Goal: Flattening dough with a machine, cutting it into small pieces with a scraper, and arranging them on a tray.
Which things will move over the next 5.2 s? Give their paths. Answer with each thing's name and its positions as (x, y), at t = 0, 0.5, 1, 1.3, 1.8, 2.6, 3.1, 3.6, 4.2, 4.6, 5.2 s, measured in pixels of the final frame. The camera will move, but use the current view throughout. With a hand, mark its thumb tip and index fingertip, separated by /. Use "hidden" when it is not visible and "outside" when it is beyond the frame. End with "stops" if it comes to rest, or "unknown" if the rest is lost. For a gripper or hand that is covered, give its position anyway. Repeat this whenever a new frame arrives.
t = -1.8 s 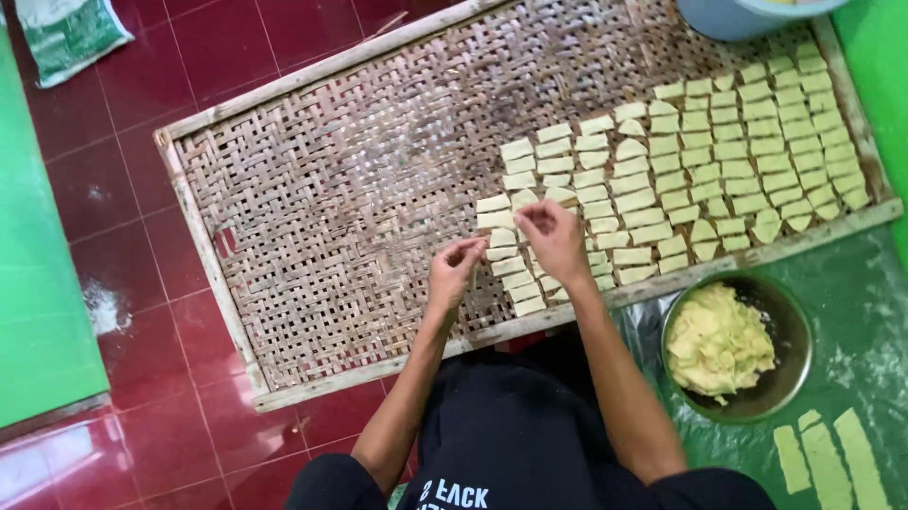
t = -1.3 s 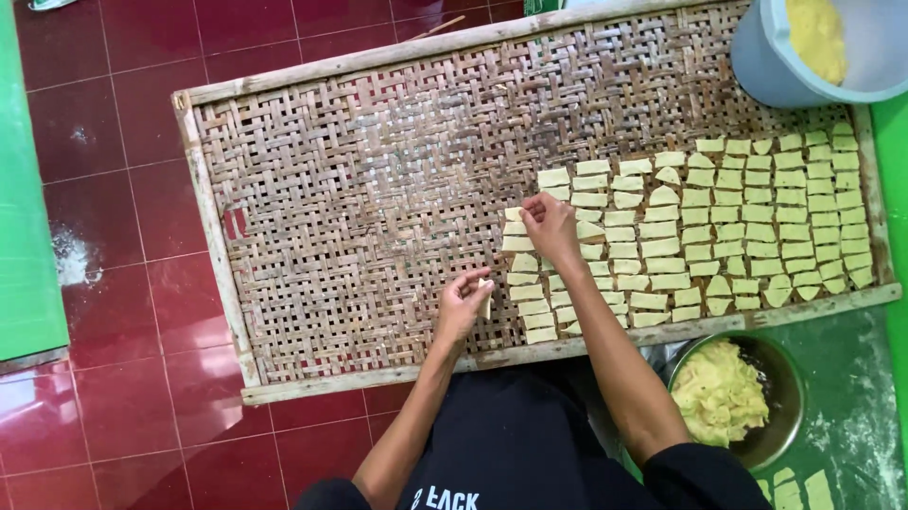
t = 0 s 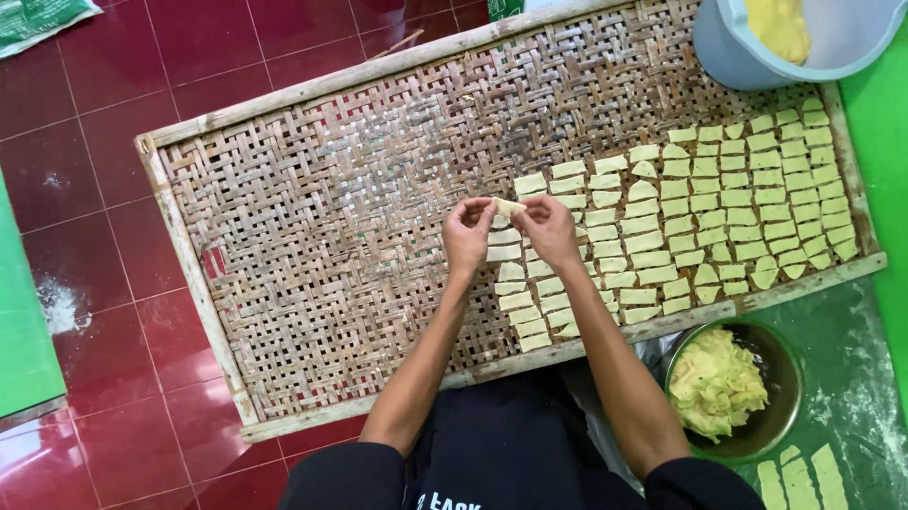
small rectangular dough piece: (506, 207) (504, 204) (503, 203) (503, 206) (533, 194) stops
small rectangular dough piece: hidden hidden hidden hidden hidden (899, 497) outside outside (824, 502) (643, 383) (536, 191)
small rectangular dough piece: hidden hidden hidden hidden hidden (879, 447) (905, 438) outside (729, 456) (611, 385) hidden
left hand: (496, 205)/(490, 201) (487, 210)/(487, 205) (491, 210)/(488, 203) (494, 213)/(490, 205) (532, 273)/(528, 264) outside (891, 427)/(903, 412) outside (736, 434)/(729, 447) (616, 364)/(614, 374) (536, 200)/(529, 202)
right hand: (515, 212)/(520, 201) (515, 204)/(516, 198) (518, 203)/(521, 202) (521, 202)/(523, 200) (600, 344)/(576, 345) (852, 504)/(854, 500) (898, 460)/outside outside (815, 491)/(812, 482) (644, 377)/(642, 364) (546, 192)/(545, 186)

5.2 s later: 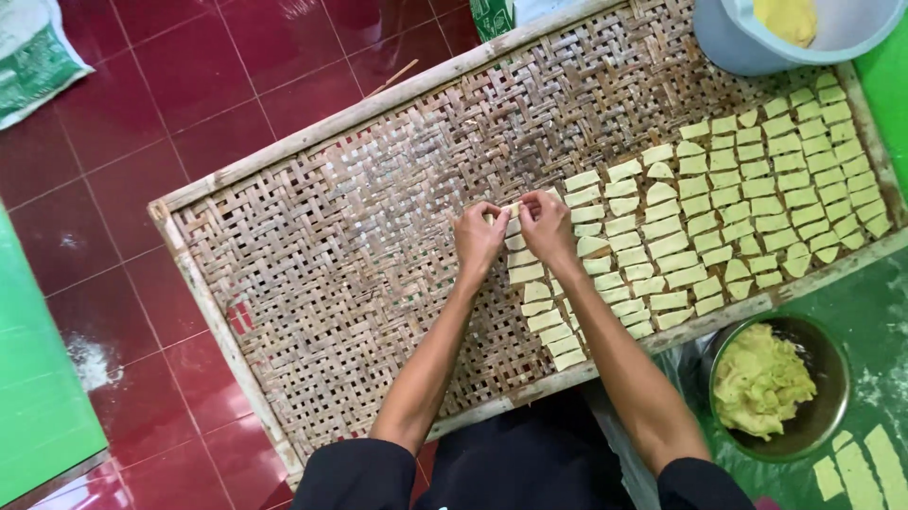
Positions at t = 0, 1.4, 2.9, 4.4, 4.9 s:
small rectangular dough piece: (511, 210) (514, 213) (537, 201) stops
small rectangular dough piece: hidden hidden (661, 431) (551, 364) (569, 366)
left hand: (512, 218)/(506, 221) (527, 233)/(527, 211) (670, 446)/(656, 426) (545, 368)/(544, 365) (553, 385)/(557, 375)
right hand: (522, 209)/(520, 204) (572, 320)/(568, 313) (673, 435)/(671, 425) (562, 365)/(563, 362) (700, 451)/(701, 442)

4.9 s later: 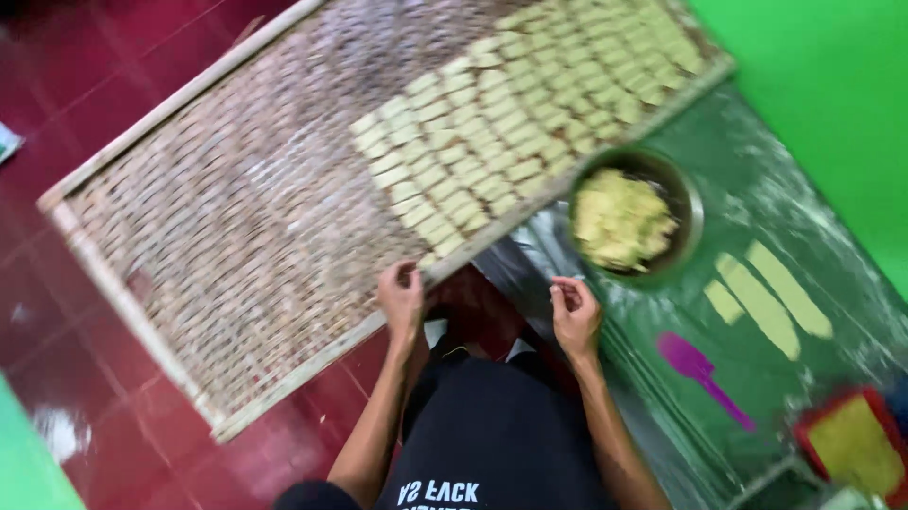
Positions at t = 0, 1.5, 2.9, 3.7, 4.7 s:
small rectangular dough piece: (731, 315) (743, 277) (700, 287) (468, 255) (438, 249)
small rectangular dough piece: (715, 290) hidden (664, 286) (443, 285) (418, 283)
left hand: (415, 273)/(415, 263) (741, 255)/(739, 249) (696, 279)/(694, 291) (432, 284)/(432, 283) (400, 279)/(403, 279)
right hand: (557, 289)/(555, 281) (761, 279)/(768, 275) (727, 293)/(727, 284) (470, 256)/(471, 247) (441, 248)/(443, 246)

